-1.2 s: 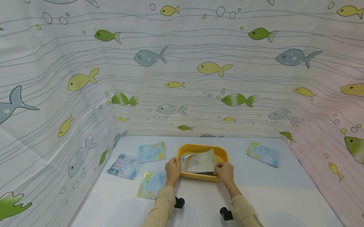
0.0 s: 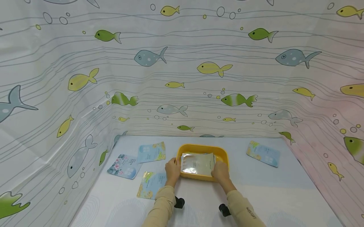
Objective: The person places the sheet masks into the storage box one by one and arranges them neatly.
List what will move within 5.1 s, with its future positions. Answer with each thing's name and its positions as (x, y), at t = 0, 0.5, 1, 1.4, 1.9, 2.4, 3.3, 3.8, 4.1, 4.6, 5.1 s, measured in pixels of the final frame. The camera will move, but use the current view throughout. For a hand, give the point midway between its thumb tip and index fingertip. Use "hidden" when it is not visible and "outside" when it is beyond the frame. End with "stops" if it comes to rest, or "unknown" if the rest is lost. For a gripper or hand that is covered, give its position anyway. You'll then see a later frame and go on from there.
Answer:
light blue and yellow sheet mask packet: (263, 154) (263, 154) (263, 154) (263, 154) (263, 154) (263, 154) (264, 153) (264, 155) (265, 157) (265, 158) (266, 161)
right hand: (212, 174) (212, 170) (232, 157) (259, 159) (281, 168) (279, 170) (274, 166) (275, 170) (276, 173) (274, 175) (273, 177)

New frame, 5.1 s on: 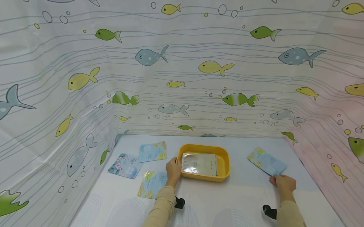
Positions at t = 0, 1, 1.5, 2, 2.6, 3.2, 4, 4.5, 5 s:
light blue and yellow sheet mask packet: (267, 162) (263, 158) (253, 150) (230, 147) (203, 156) (198, 160) stops
right hand: (275, 178) (270, 165) (263, 157) (238, 153) (211, 160) (209, 166) (212, 174) stops

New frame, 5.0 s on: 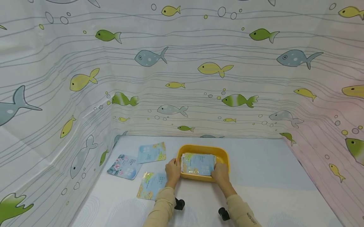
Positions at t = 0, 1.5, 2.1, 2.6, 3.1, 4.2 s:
left hand: (175, 160) (175, 160) (173, 162) (162, 171) (143, 182) (124, 183)
right hand: (211, 174) (226, 165) (225, 169) (226, 164) (226, 168) (225, 169)

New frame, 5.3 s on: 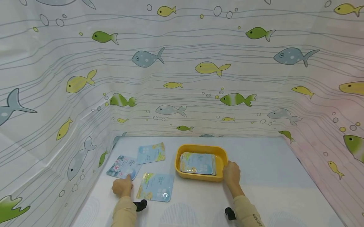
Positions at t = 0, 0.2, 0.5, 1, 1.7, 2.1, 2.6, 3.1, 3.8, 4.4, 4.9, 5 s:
blue sheet mask packet with pink flowers: (124, 168) (124, 168) (124, 168) (124, 167) (124, 168) (123, 168) (123, 168) (122, 164) (133, 157) (154, 152) (177, 151) (180, 152)
left hand: (120, 181) (120, 182) (120, 183) (120, 183) (123, 180) (121, 180) (120, 180) (117, 176) (127, 169) (146, 162) (166, 161) (169, 161)

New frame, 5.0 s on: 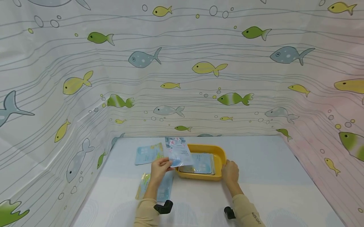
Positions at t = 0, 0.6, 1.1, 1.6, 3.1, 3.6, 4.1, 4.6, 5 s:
blue sheet mask packet with pink flowers: (179, 152) (194, 157) (197, 161) (199, 169) (195, 166) (198, 164) (201, 163) (203, 163) (203, 162)
left hand: (167, 161) (180, 164) (183, 166) (185, 170) (178, 165) (181, 159) (185, 155) (184, 156) (177, 154)

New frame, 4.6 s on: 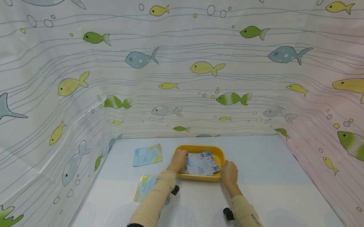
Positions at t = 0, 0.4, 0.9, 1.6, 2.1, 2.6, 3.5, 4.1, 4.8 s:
light blue and yellow sheet mask packet: (148, 187) (148, 187) (148, 187) (148, 187) (148, 187) (152, 191) (152, 191) (151, 186) (152, 178)
left hand: (183, 157) (176, 155) (154, 168) (135, 189) (139, 189) (136, 191) (133, 191) (131, 189) (132, 179)

